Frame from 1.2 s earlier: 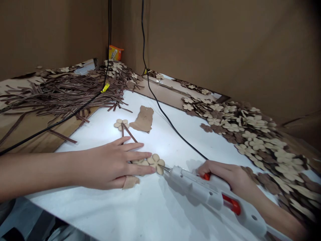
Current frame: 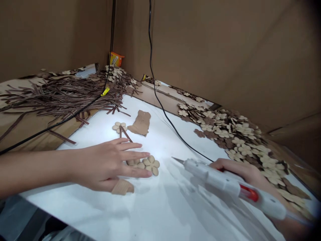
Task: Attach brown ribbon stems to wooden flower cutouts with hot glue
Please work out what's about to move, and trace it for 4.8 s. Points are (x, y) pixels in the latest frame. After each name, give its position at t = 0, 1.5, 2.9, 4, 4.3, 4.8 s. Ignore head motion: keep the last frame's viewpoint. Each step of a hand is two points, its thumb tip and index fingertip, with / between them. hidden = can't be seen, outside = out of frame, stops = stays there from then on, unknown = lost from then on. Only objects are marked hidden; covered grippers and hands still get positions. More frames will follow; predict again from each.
white hot glue gun: (226, 184) (189, 205) hidden hidden (197, 154) (198, 162)
left hand: (129, 190)/(150, 175) (117, 182)/(136, 180) (117, 171)/(133, 174) (59, 106)/(73, 104) (80, 110)/(90, 107) (86, 109)/(96, 108)
right hand: (216, 176)/(213, 175) (190, 188)/(187, 193) unknown

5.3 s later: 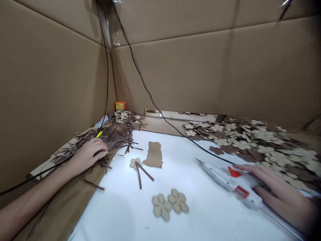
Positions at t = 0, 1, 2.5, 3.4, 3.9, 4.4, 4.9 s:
white hot glue gun: (232, 183) (236, 189) stops
folded brown ribbon: hidden (149, 197) (158, 176) (157, 190) (157, 199) (157, 201) (157, 194)
left hand: (107, 152)/(108, 153) (162, 179)/(156, 167) (164, 168)/(161, 163) (164, 185)/(162, 190) (168, 193)/(163, 193) (167, 194)/(163, 193) (162, 181)/(170, 195)
right hand: (256, 184)/(236, 169) (162, 183)/(160, 180) (167, 170)/(165, 172) (161, 178)/(160, 182) (160, 184)/(164, 187) (161, 183)/(165, 188) (162, 186)/(165, 190)

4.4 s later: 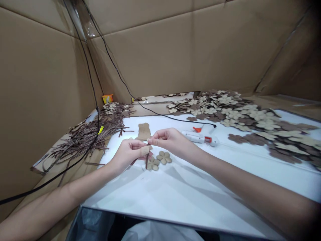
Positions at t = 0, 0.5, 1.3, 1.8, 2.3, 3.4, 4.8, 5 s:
folded brown ribbon: (146, 155) (146, 150) (148, 154) (146, 147) (146, 147) (135, 181) (139, 186) (141, 185)
left hand: (153, 148)/(151, 151) (148, 141)/(156, 150) (153, 145)/(154, 148) (149, 139)/(150, 144) (151, 140)/(148, 147) (138, 179)/(133, 192) (154, 178)/(153, 188) (154, 179)/(153, 188)
right hand: (147, 142)/(152, 147) (148, 143)/(151, 147) (150, 139)/(151, 146) (151, 134)/(150, 142) (150, 134)/(147, 142) (158, 159)/(148, 165) (154, 173)/(157, 183) (153, 176)/(155, 181)

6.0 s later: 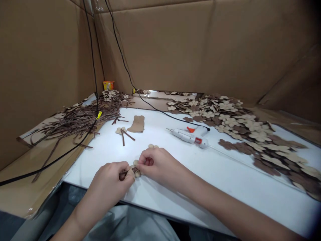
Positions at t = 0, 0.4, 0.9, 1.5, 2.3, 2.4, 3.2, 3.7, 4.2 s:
beige flower cutout: (136, 170) (136, 170) (136, 170) (136, 170) (136, 170) (136, 170) (136, 170) (137, 168) (132, 159)
folded brown ribbon: (129, 172) (131, 172) (132, 172) (133, 171) (130, 173) (130, 174) (126, 175) (125, 183) (131, 176)
left hand: (128, 173)/(126, 182) (130, 171)/(127, 181) (130, 171)/(125, 182) (130, 172)/(125, 182) (131, 172)/(127, 182) (131, 172)/(126, 182) (124, 185)/(124, 185) (137, 174)/(137, 168) (140, 162)/(132, 161)
right hand: (141, 166)/(140, 171) (144, 168)/(143, 172) (145, 167)/(144, 172) (145, 169)/(143, 171) (150, 173)/(137, 172) (150, 171)/(137, 171) (148, 175)/(135, 174) (153, 177)/(135, 176) (169, 150)/(159, 157)

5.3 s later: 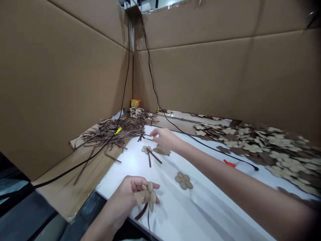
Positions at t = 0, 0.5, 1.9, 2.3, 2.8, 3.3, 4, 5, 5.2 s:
beige flower cutout: (149, 195) (151, 200) (152, 197) (151, 187) (152, 185) (151, 184) (150, 181) (145, 173) (144, 173)
folded brown ribbon: (145, 211) (145, 212) (148, 214) (149, 205) (150, 205) (151, 203) (147, 197) (150, 192) (149, 190)
folded brown ribbon: hidden (140, 138) (164, 142) (167, 148) (169, 153) (177, 160) (179, 178) (189, 226) (173, 223)
left hand: (158, 196)/(157, 200) (154, 199)/(156, 201) (160, 198)/(159, 205) (157, 187)/(159, 195) (157, 186)/(160, 192) (158, 185)/(158, 192) (149, 178)/(154, 183) (149, 171)/(150, 171) (147, 171)/(147, 170)
right hand: (152, 138)/(151, 138) (140, 135)/(141, 132) (163, 136)/(158, 135) (168, 138)/(162, 139) (168, 141)/(169, 139) (185, 152)/(181, 152) (183, 167)/(179, 162) (174, 193)/(168, 204) (154, 191)/(156, 207)

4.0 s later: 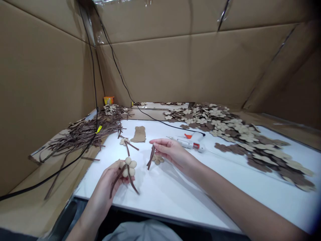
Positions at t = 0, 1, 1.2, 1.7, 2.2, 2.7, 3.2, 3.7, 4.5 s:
beige flower cutout: (128, 167) (121, 161) (120, 162) (118, 161) (118, 162) (126, 169) (125, 170) (127, 165) (130, 166)
folded brown ribbon: (124, 180) (126, 175) (126, 174) (125, 173) (125, 176) (131, 186) (129, 186) (132, 184) (133, 186)
folded brown ribbon: (151, 157) (157, 187) (147, 192) (133, 193) (136, 186) (135, 170) (137, 155) (142, 165) (137, 170)
left hand: (124, 164)/(130, 167) (123, 158)/(125, 158) (121, 159)/(123, 158) (118, 158)/(120, 156) (119, 159)/(118, 156) (126, 165)/(118, 154) (127, 168)/(115, 154) (126, 165)/(121, 151) (129, 166)/(125, 152)
right hand: (152, 147)/(150, 143) (144, 168)/(141, 178) (130, 173)/(134, 186) (120, 177)/(127, 186) (124, 170)/(130, 187) (122, 162)/(126, 171) (137, 151)/(133, 149) (134, 159)/(130, 153) (135, 161)/(137, 159)

